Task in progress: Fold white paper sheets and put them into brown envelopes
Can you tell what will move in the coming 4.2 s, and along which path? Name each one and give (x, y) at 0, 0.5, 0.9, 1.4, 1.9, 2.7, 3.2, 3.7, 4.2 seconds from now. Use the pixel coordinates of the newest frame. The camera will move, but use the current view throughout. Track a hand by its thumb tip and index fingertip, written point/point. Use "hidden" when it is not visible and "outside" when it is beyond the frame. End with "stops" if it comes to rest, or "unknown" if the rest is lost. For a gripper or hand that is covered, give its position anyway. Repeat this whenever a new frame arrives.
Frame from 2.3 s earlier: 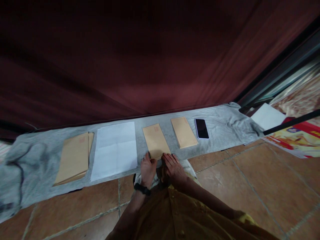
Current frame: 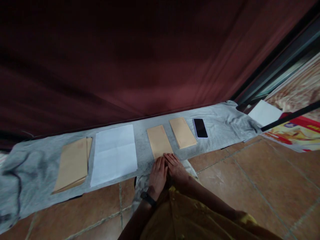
right hand: (168, 167)/(162, 158) (171, 167)/(166, 158) (175, 165)/(170, 156) (169, 168)/(165, 159) (171, 165)/(168, 156) (171, 167)/(169, 157) (168, 168)/(165, 159) (170, 167)/(167, 157) (172, 166)/(170, 156)

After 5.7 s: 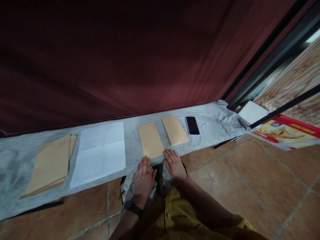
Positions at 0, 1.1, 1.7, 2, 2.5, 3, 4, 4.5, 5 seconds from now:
brown envelope: (151, 139) (149, 137) (169, 128) (175, 128) stops
left hand: (154, 169)/(150, 159) (149, 156)/(144, 153) (164, 149)/(159, 145) (161, 156)/(158, 155) (160, 162)/(158, 161) (159, 164)/(161, 162) (174, 154)/(177, 143) stops
right hand: (165, 162)/(163, 152) (162, 150)/(166, 146) (173, 142)/(174, 144) (178, 138)/(182, 142) (179, 139)/(183, 142) (179, 139)/(180, 143) (180, 140)/(178, 144) (179, 140)/(177, 145) (185, 139)/(181, 143)

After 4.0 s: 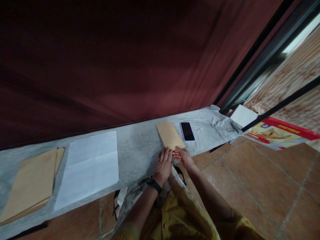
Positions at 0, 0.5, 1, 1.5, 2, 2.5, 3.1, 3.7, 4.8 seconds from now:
left hand: (171, 163)/(173, 151) (171, 163)/(172, 151) (171, 163)/(172, 150) (171, 160)/(167, 146) (170, 161)/(168, 148) (172, 162)/(170, 149) (170, 163)/(172, 150) (173, 165)/(171, 153) (80, 182)/(69, 180)
right hand: (176, 147)/(174, 152) (175, 147)/(173, 152) (180, 146)/(177, 151) (183, 147)/(180, 144) (182, 148)/(181, 143) (183, 149)/(182, 141) (181, 150)/(179, 144) (173, 156)/(171, 150) (119, 171)/(116, 170)

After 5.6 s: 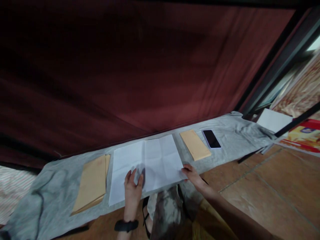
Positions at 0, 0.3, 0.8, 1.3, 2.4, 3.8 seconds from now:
white paper sheet: (163, 161) (173, 160) (172, 161) (172, 161) (173, 161) (169, 159)
left hand: (140, 176)/(135, 170) (167, 174)/(166, 165) (185, 169)/(181, 159) (178, 170)/(177, 159) (164, 193)/(170, 180) (158, 162)/(150, 155)
right hand: (181, 170)/(181, 171) (191, 169)/(191, 171) (193, 171)/(191, 171) (178, 167)/(175, 159) (195, 185)/(189, 171) (188, 161)/(188, 166)

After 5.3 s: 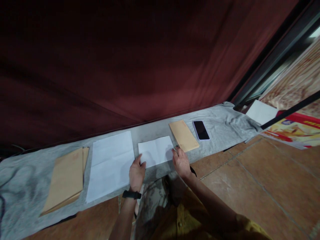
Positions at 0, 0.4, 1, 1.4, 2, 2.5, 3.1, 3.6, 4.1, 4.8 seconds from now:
left hand: (144, 162)/(141, 155) (144, 162)/(143, 156) (146, 164)/(146, 157) (166, 173)/(160, 161) (164, 175)/(153, 164) (160, 177)/(149, 166) (156, 178)/(149, 166) (155, 179)/(154, 165) (156, 178)/(153, 165) (168, 176)/(171, 163)
right hand: (174, 157)/(171, 150) (162, 168)/(158, 160) (161, 170)/(157, 161) (161, 171)/(157, 162) (166, 170)/(162, 160) (175, 167)/(172, 158) (173, 170)/(172, 158) (166, 173)/(164, 161) (175, 169)/(173, 158) (164, 170)/(162, 160)

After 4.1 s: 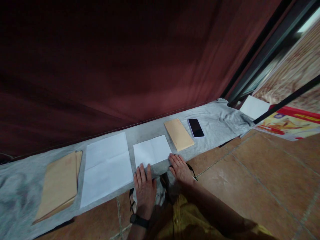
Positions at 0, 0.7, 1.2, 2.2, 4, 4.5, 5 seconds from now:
left hand: (152, 178)/(149, 165) (165, 175)/(167, 162) (159, 175)/(150, 163) (140, 162)/(137, 158) (146, 173)/(143, 171) (150, 161)/(149, 152) (155, 156)/(152, 146)
right hand: (171, 168)/(169, 157) (160, 169)/(158, 159) (161, 171)/(158, 161) (173, 167)/(170, 158) (166, 155)/(161, 149) (162, 154)/(157, 147) (156, 153)/(154, 147)

